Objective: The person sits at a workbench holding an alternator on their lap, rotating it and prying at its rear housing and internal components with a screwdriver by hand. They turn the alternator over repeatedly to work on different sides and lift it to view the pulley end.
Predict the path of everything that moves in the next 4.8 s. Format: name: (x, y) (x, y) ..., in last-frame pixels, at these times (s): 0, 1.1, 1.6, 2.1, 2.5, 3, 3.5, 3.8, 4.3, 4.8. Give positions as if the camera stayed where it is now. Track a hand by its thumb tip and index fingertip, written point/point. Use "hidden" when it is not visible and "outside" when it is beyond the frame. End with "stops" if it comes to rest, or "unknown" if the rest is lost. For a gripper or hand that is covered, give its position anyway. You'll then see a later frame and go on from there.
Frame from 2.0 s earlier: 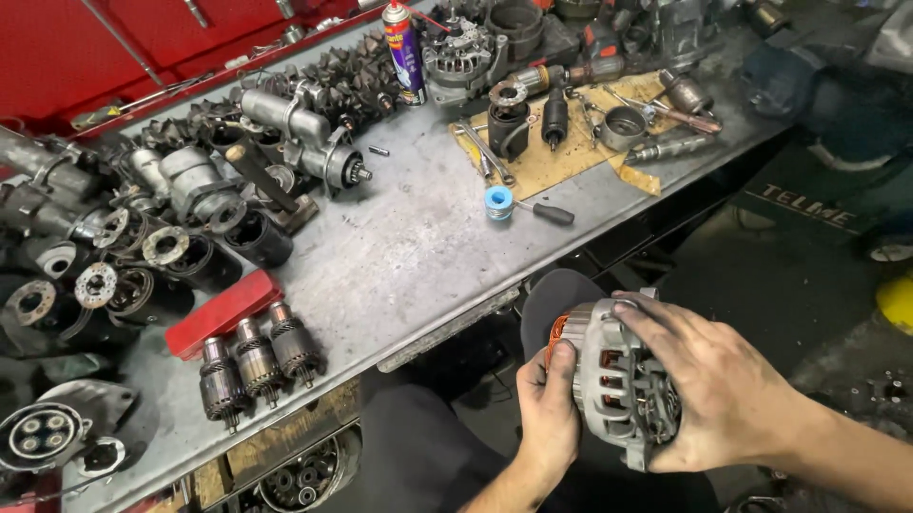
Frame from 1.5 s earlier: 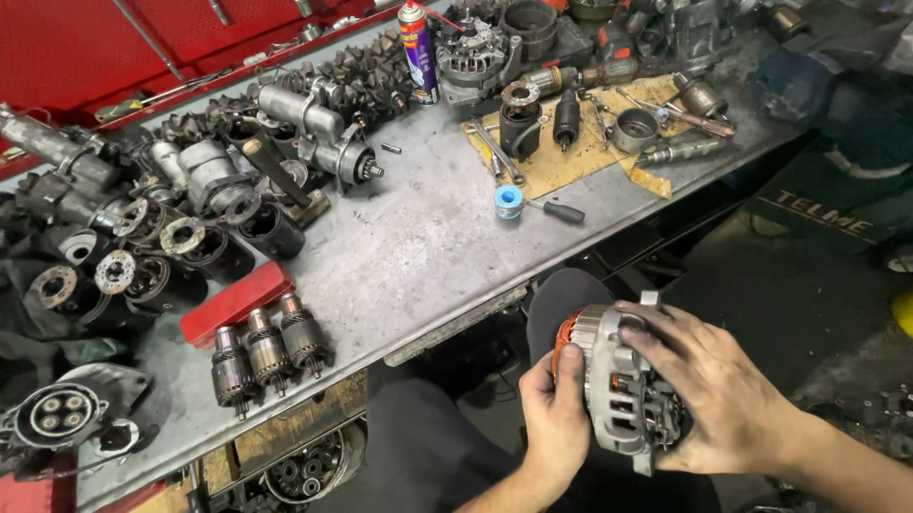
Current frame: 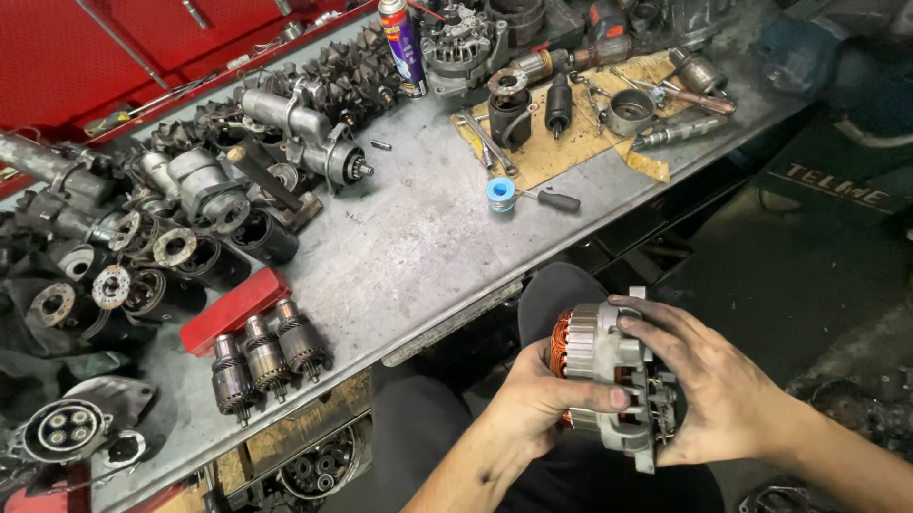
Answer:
silver alternator housing with copper windings: (613, 376) (584, 359) (565, 335) (557, 327) (555, 331) (568, 329) (568, 328) (567, 327) (564, 312) (576, 322)
left hand: (615, 403)/(612, 350) (586, 388)/(580, 337) (571, 392)/(568, 329) (574, 414)/(563, 324) (573, 410)/(559, 318) (586, 403)/(575, 323) (592, 401)/(575, 331) (594, 398)/(576, 333) (565, 353)/(559, 303) (551, 348)/(555, 310)
right hand: (645, 469)/(620, 321) (626, 432)/(580, 281) (598, 421)/(565, 264) (595, 421)/(566, 247) (591, 429)/(560, 255) (638, 409)/(631, 357) (626, 409)/(631, 358) (624, 407)/(630, 361) (626, 404)/(625, 316) (647, 427)/(571, 246)

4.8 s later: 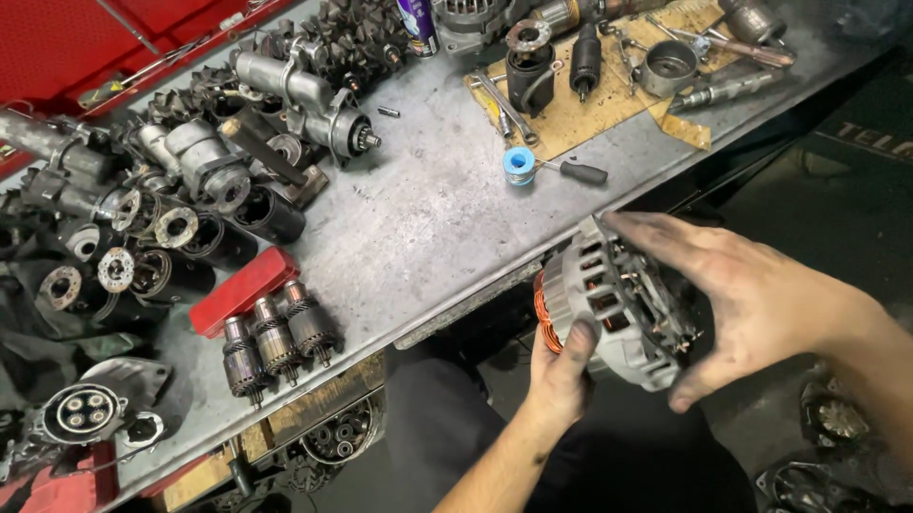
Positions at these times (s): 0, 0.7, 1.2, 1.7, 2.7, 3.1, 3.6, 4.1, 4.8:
silver alternator housing with copper windings: (613, 304) (639, 308) (647, 316) (657, 342) (659, 370) (637, 341) (630, 372) (641, 366) (654, 371)
left hand: (584, 332)/(588, 288) (592, 308)/(628, 316) (611, 312)/(626, 342) (590, 334)/(607, 318) (572, 382)/(597, 283) (543, 349)/(561, 283) (577, 402)/(567, 308) (559, 359)/(586, 302) (618, 362)/(627, 361)
right hand: (690, 420)/(612, 219) (648, 400)/(643, 247) (643, 405)/(656, 256) (717, 391)/(632, 266) (701, 422)/(726, 306) (728, 346)/(685, 304) (687, 435)/(682, 309) (697, 375)/(690, 310) (737, 352)/(631, 294)

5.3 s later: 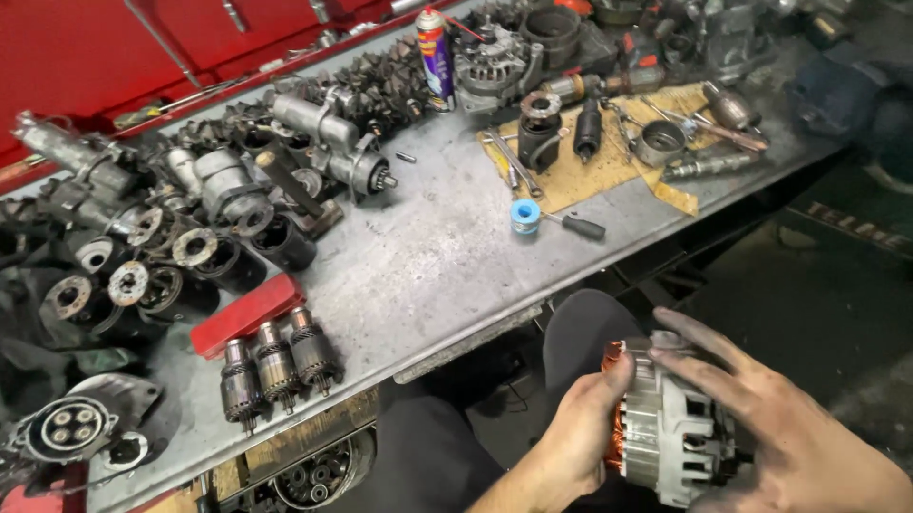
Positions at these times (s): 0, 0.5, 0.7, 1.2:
silver alternator housing with copper windings: (671, 423) (633, 417) (641, 419) (630, 449)
left hand: (617, 364)/(649, 390) outside/(560, 400) (656, 485)/(565, 396) (579, 469)/(573, 385)
right hand: outside/(641, 360) (628, 480)/(671, 351) (671, 463)/(659, 338) (712, 435)/(646, 376)

